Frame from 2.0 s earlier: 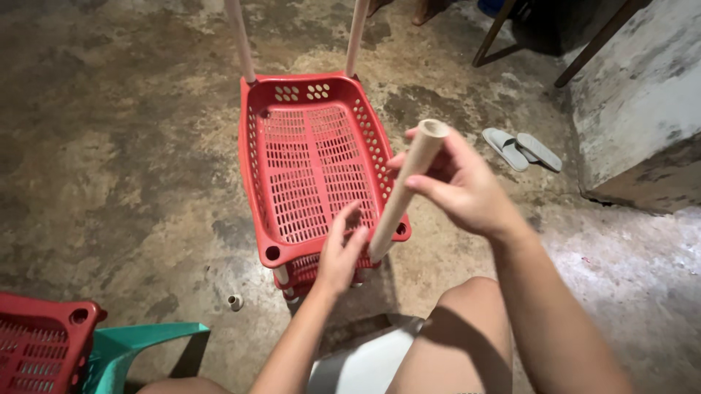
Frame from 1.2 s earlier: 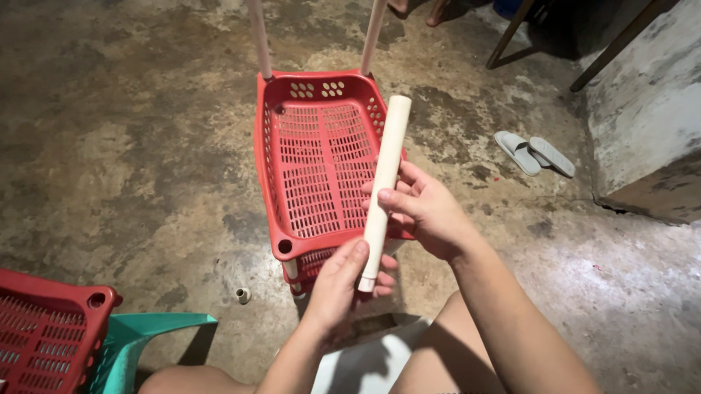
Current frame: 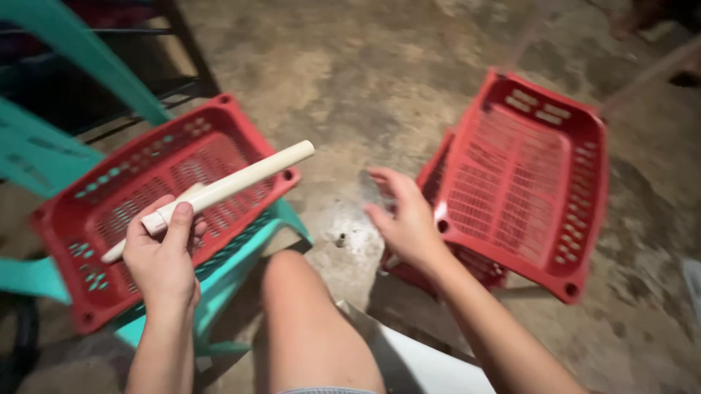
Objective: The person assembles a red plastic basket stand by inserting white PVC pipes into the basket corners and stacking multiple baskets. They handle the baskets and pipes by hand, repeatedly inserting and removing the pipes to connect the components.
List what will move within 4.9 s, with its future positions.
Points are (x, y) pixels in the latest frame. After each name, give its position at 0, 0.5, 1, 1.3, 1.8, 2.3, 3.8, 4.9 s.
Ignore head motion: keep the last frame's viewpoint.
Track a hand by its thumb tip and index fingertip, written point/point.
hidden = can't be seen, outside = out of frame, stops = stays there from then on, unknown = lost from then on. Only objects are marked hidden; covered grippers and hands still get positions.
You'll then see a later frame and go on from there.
red plastic tiered basket stand: (515, 192) (515, 192) (515, 192) (515, 192) (515, 192) (505, 183) (532, 191) (545, 197)
white PVC pipe: (230, 186) (148, 217) (174, 239) (154, 230) stops
white PVC pipe: (531, 31) (531, 31) (531, 31) (531, 31) (531, 31) (531, 31) (531, 31) (459, 205)
left hand: (180, 206)/(170, 199) (78, 250)/(70, 247) (106, 261)/(39, 272) (117, 255)/(49, 256) (220, 225)/(190, 202) (383, 194)/(385, 170) (438, 196)/(437, 181) (460, 239)/(461, 197)
right hand: (370, 209)/(375, 174) (217, 206)/(205, 167) (208, 224)/(197, 172) (218, 220)/(205, 173) (369, 169)/(374, 142) (431, 209)/(452, 184) (487, 243)/(483, 219) (475, 187)/(491, 170)

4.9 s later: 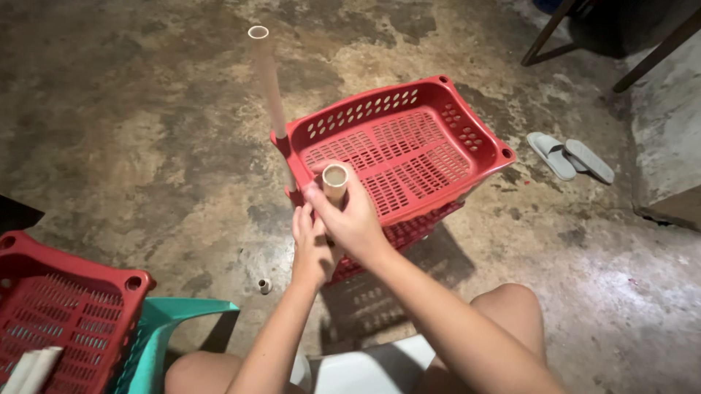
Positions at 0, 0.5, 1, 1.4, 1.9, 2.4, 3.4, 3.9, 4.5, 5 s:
white PVC pipe: (334, 202) (328, 205) (324, 204) (324, 210) (326, 207) (327, 207) (328, 206) (326, 195) (321, 198) (315, 180)
left hand: (346, 237)/(326, 199) (352, 229)/(347, 205) (344, 222)/(341, 208) (342, 244)/(339, 231) (346, 219)/(345, 212) (341, 221)/(344, 209) (341, 244)/(333, 218) (333, 242)/(318, 200) (327, 233)/(320, 215) (332, 234)/(323, 217)
right hand: (311, 197)/(317, 173) (305, 176)/(311, 190) (301, 174)/(316, 177) (289, 185)/(300, 192) (309, 178)/(316, 173) (304, 182)/(319, 182) (307, 194)/(315, 186) (314, 196)/(332, 182) (320, 209)/(325, 173) (320, 215)/(327, 192)

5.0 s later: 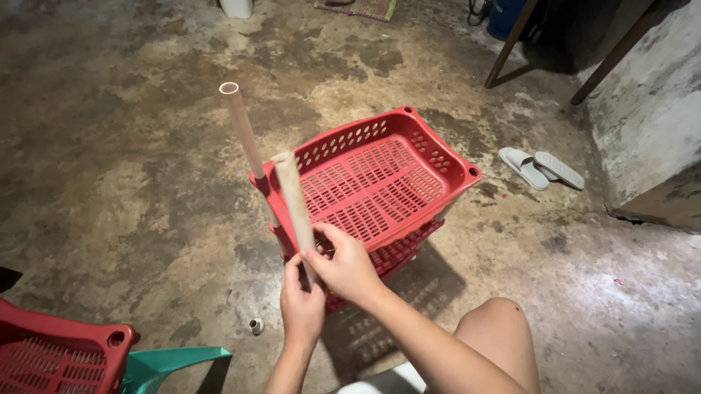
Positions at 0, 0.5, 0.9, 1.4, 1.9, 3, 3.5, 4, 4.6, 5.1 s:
white PVC pipe: (299, 217) (309, 233) (296, 236) (298, 241) (300, 241) outside outside stops
left hand: (320, 269)/(310, 253) (298, 299)/(307, 282) (316, 308)/(300, 287) (291, 305)/(313, 289) (303, 303)/(277, 285) outside outside outside (224, 307)/(202, 286) (293, 266)/(272, 236)
right hand: (306, 253)/(311, 230) (313, 245)/(301, 244) (295, 254)/(287, 246) (304, 250)/(293, 227) (292, 256)/(297, 229) outside/(42, 391) (143, 354)/(116, 325) (274, 260)/(282, 216) (331, 266)/(318, 229) (403, 271)/(374, 254)

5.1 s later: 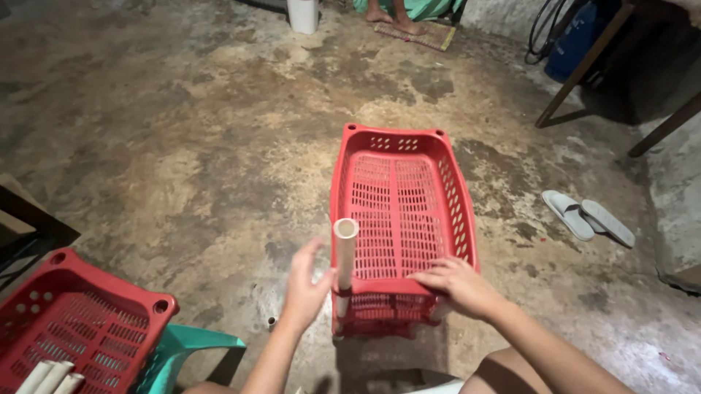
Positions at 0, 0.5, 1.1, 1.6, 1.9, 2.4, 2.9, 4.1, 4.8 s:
white PVC pipe: (345, 257) (354, 257) (359, 257) (356, 258) (359, 256) (354, 256) (357, 255) (366, 257) (372, 249)
left hand: (334, 271)/(319, 238) (362, 282)/(358, 270) (374, 284)/(371, 263) (369, 292)/(366, 270) (373, 295)/(367, 272) (367, 293)/(360, 268) (365, 295)/(359, 273) (376, 288)/(368, 264) (377, 297)/(365, 272)
right hand: (437, 294)/(410, 273) (367, 267)/(367, 220) (345, 241)/(353, 238) (341, 238)/(350, 237) (342, 228)/(349, 238) (332, 235)/(342, 238) (342, 221)/(342, 234) (343, 234)/(351, 247) (352, 225)/(360, 236)

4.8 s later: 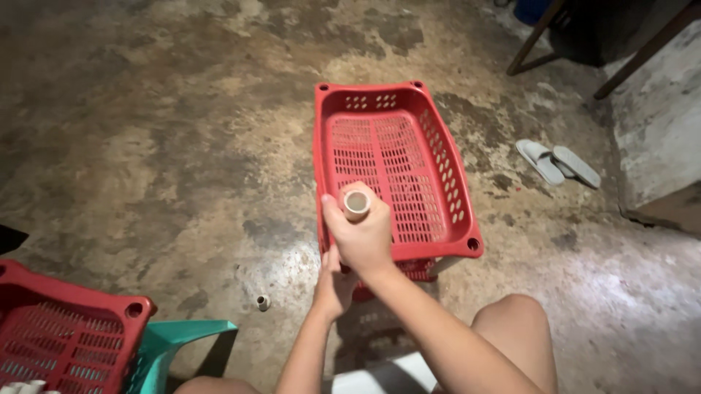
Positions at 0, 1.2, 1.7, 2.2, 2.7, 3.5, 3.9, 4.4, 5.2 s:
white PVC pipe: (353, 221) (350, 228) (347, 235) (344, 235) (346, 224) (345, 217) (340, 243) (342, 253) (153, 284)
left hand: (361, 267)/(346, 243) (358, 266)/(346, 236) (362, 267)/(345, 245) (361, 265)/(343, 236) (363, 260)/(344, 234) (325, 278)/(308, 266) (327, 294)/(352, 292) (342, 301)/(339, 286) (176, 343)/(166, 330)
right hand: (328, 198)/(338, 209) (341, 225)/(349, 207) (317, 229)/(325, 230) (332, 234)/(346, 217) (368, 224)/(338, 192) (357, 192)/(351, 170) (344, 246)/(334, 210) (335, 262)/(339, 221) (343, 253)/(339, 229)

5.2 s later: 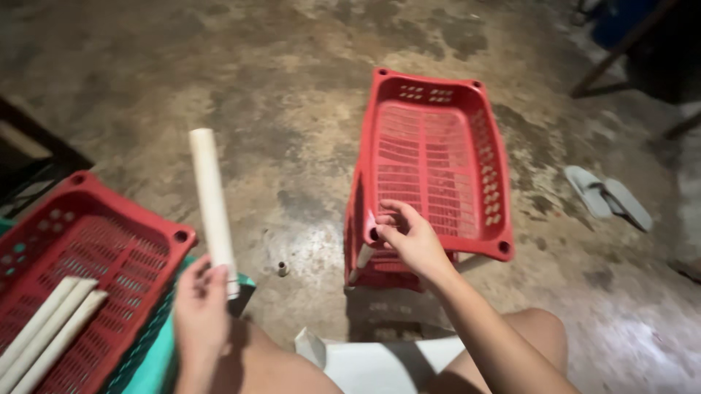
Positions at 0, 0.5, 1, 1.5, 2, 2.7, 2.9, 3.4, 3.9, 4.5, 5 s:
red plastic tiered basket stand: (427, 173) (427, 173) (430, 175) (430, 172) (419, 188) (421, 182) (419, 180) (424, 181) stops
white PVC pipe: (216, 213) (17, 301) (181, 238) stops
left hand: (221, 273)/(213, 261) (41, 362)/(14, 365) (177, 291)/(156, 283) (377, 252)/(367, 229) (369, 219)/(365, 193) (364, 182)/(370, 171) (362, 179)/(369, 173) (356, 189)/(377, 185) (365, 194)/(383, 207) (373, 192)/(392, 197) (371, 166)/(389, 163)
right hand: (380, 225)/(380, 204) (351, 241)/(349, 215) (398, 254)/(395, 218) (416, 241)/(413, 239) (413, 205)/(400, 196) (407, 183)/(394, 149) (377, 190)/(375, 154) (378, 193)/(385, 153) (380, 197)/(411, 179) (389, 192)/(404, 161) (389, 170)/(402, 140)

